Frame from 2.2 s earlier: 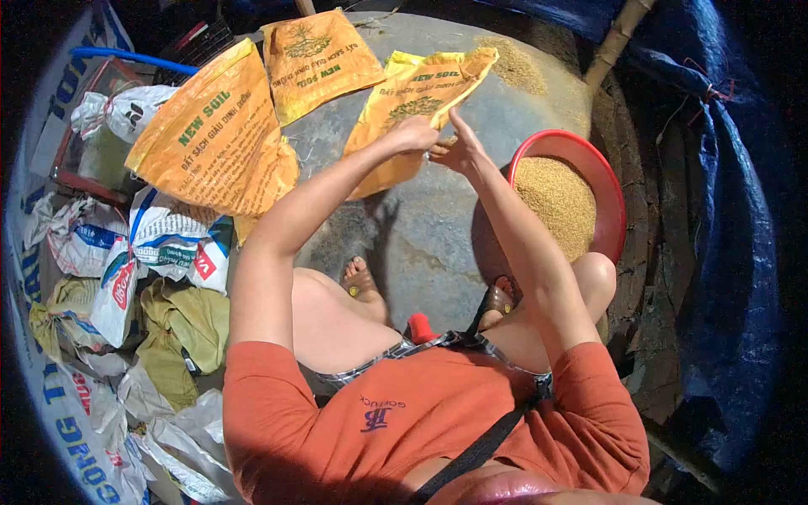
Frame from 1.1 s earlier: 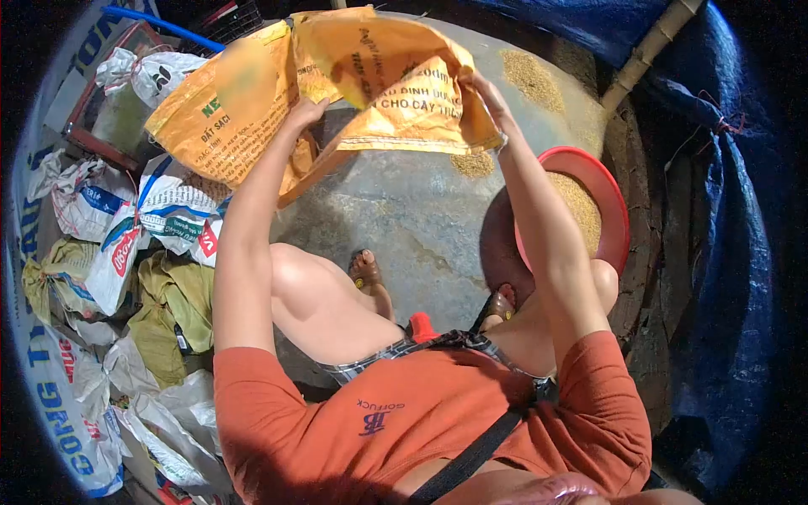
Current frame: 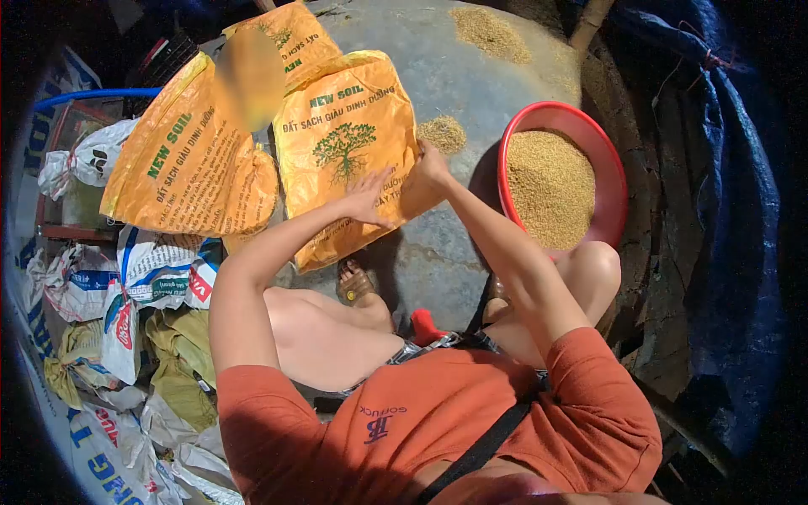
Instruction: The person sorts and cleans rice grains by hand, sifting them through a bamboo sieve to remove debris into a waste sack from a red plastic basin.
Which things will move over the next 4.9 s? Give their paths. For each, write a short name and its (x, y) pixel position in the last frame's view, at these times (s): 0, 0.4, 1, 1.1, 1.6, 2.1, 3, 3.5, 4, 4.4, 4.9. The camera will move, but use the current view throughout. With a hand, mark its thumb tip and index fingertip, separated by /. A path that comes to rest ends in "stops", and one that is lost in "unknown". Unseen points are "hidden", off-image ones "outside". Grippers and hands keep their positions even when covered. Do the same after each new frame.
yellow New Soil sack with tree print: (346, 154) (351, 106) (333, 92) (349, 95) (374, 96) (338, 86) (340, 132) stops
left hand: (390, 229)/(388, 168) (365, 166)/(368, 121) (319, 147)/(338, 126) (339, 149)/(357, 127) (345, 129)/(361, 102) (326, 126)/(338, 109) (346, 205)/(363, 172) (472, 150)/(472, 136) (509, 172)/(511, 165) (514, 181)/(517, 176) (518, 190)/(521, 185)
right hand: (419, 162)/(417, 142) (403, 107)/(396, 83) (382, 146)/(387, 130) (385, 151)/(390, 139) (412, 118)/(407, 110) (387, 131)/(383, 134) (475, 121)/(474, 126) (612, 149)/(601, 145) (596, 250)/(592, 253) (608, 274)/(606, 275) (553, 313)/(555, 313)

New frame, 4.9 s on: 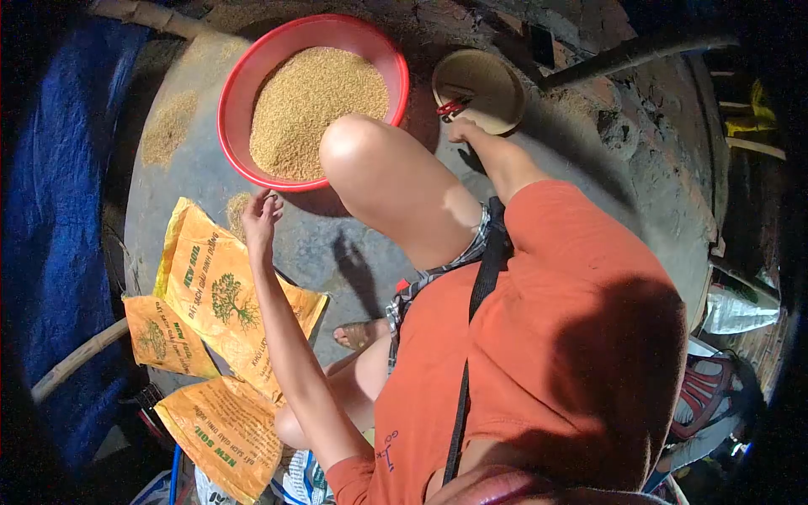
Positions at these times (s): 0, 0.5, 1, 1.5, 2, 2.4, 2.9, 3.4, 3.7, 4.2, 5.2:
round bamboo sieve: (478, 92) (468, 107) (468, 113) (460, 133) (457, 107) (423, 77) (194, 349) (223, 316) (210, 287) (187, 218) (175, 263)
small red-handled tool: (452, 109) (445, 120) (448, 122) (436, 127) hidden hidden hidden hidden hidden hidden hidden
left hand: (270, 198)/(269, 188) (274, 220)/(272, 212) (277, 228)/(275, 219) (278, 234)/(276, 224) (271, 238)/(267, 230) (272, 255)/(270, 247) (184, 321)/(204, 272) (223, 323)/(220, 315) (222, 300)/(223, 287) (274, 266)/(275, 260) (259, 246)/(237, 253)
right hand: (451, 140)/(456, 135) (447, 142)/(444, 137) (450, 147)/(449, 145) (430, 164)/(432, 153) (436, 84)/(440, 82) (416, 30)/(418, 32) (206, 271)/(195, 262) (237, 259)/(221, 232) (233, 233)/(228, 225) (214, 183)/(198, 173) (208, 215)/(191, 221)

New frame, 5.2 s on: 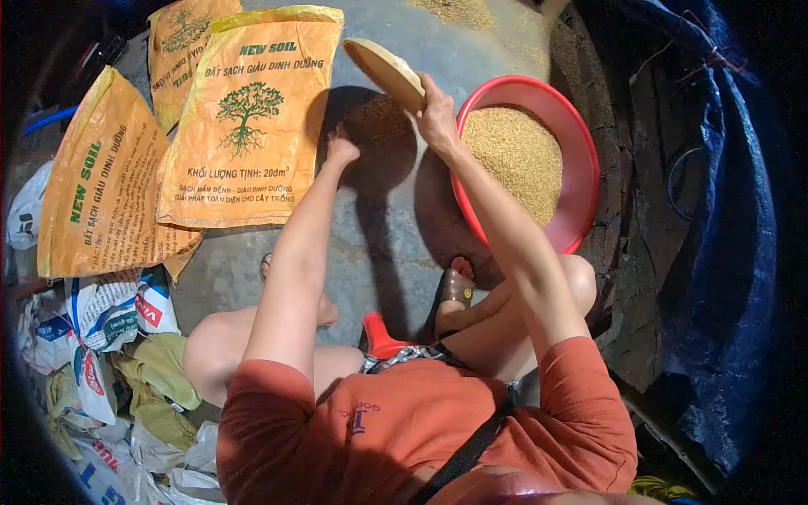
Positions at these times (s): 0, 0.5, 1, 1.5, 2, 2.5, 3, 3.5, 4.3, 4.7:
round bamboo sieve: (385, 74) (429, 72) (408, 88) (429, 102) (428, 101) (388, 134) (396, 158) (375, 175) stops
left hand: (358, 148)/(339, 120) (369, 148)/(342, 117) (376, 131)/(357, 111) (367, 96)/(365, 84) (370, 97)/(371, 86) (320, 142)/(298, 122) (366, 158)/(358, 146) (368, 198)/(348, 143) (378, 189)/(360, 141) (369, 172)/(373, 161)
right hand: (427, 101)/(416, 78) (457, 90)/(457, 67) (438, 105)/(438, 83) (461, 120)/(466, 106) (456, 142)/(449, 132) (436, 166)/(428, 153) (442, 179)/(434, 168) (430, 188)/(419, 178) (421, 188)/(412, 184) (425, 190)/(415, 185)

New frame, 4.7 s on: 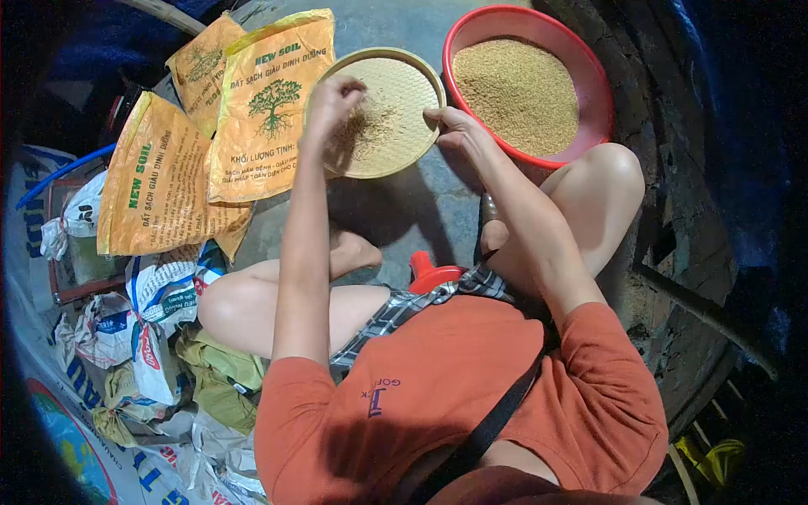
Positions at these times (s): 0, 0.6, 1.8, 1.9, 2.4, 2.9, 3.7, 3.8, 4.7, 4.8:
round bamboo sieve: (375, 112) (374, 110) (379, 108) (375, 109) (377, 108) (328, 75) (295, 113) (299, 127) (320, 129) (320, 130)
left hand: (359, 94)/(362, 86) (366, 119)/(359, 100) (358, 116)/(339, 90) (373, 122)/(362, 93) (325, 100)/(302, 84) (281, 109)/(289, 107) (261, 155)/(277, 160) (270, 161)/(284, 169) (304, 152)/(289, 163) (302, 158)/(284, 171)
right hand: (424, 109)/(416, 109) (423, 105)/(415, 106) (425, 106)/(418, 106) (424, 106)/(416, 106) (427, 108)/(419, 109) (440, 88)/(430, 95) (418, 131)/(418, 132) (418, 133)/(417, 135) (409, 126)/(408, 132) (411, 125)/(411, 130)

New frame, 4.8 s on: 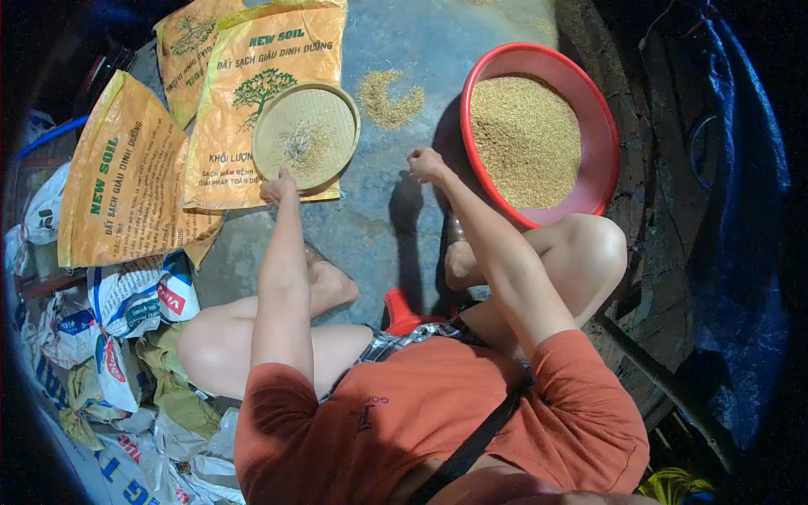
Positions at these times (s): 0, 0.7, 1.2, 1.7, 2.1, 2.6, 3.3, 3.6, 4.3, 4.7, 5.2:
red plastic stool: (405, 316) (405, 316) (405, 316) (408, 322) (404, 320) (382, 287) (387, 292) stops
left hand: (285, 170)/(263, 182) (361, 137)/(356, 132) (414, 273)/(407, 268) (428, 319)/(417, 312) (430, 316)/(422, 310) (400, 279)/(392, 276) (367, 111)/(359, 89) (376, 96)/(364, 70) (405, 104)/(392, 79) (391, 99)/(390, 96) (332, 101)/(332, 91)
right hand: (412, 159)/(409, 162) (421, 156)/(420, 156) (423, 135)/(419, 135) (425, 128)/(421, 128) (417, 120)/(412, 122) (422, 94)/(417, 96) (417, 141)/(421, 133) (414, 163)/(427, 133) stops

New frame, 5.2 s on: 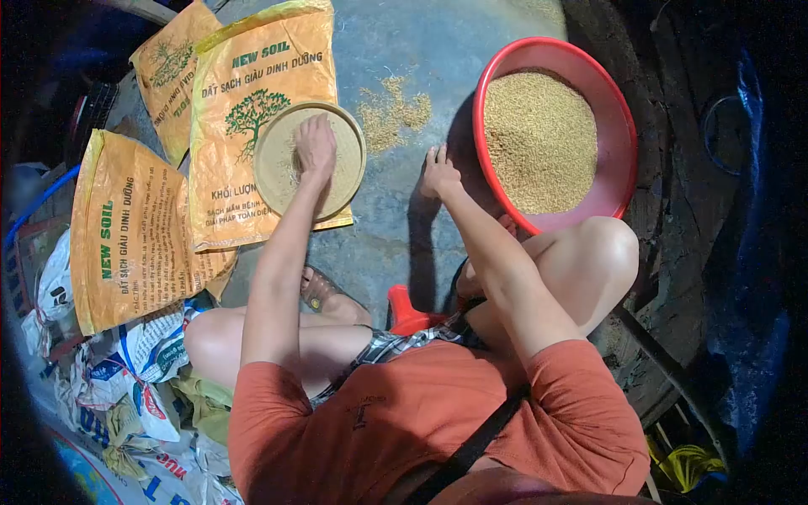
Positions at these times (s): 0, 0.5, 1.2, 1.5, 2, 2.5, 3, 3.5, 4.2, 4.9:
left hand: (330, 126)/(329, 115) (408, 145)/(374, 118) (401, 105)/(358, 77) (418, 100)/(386, 65) (423, 120)/(430, 99) (406, 140)/(395, 111) (414, 124)/(416, 105) (357, 99)/(352, 100) (408, 140)/(369, 116) (417, 119)/(414, 114)

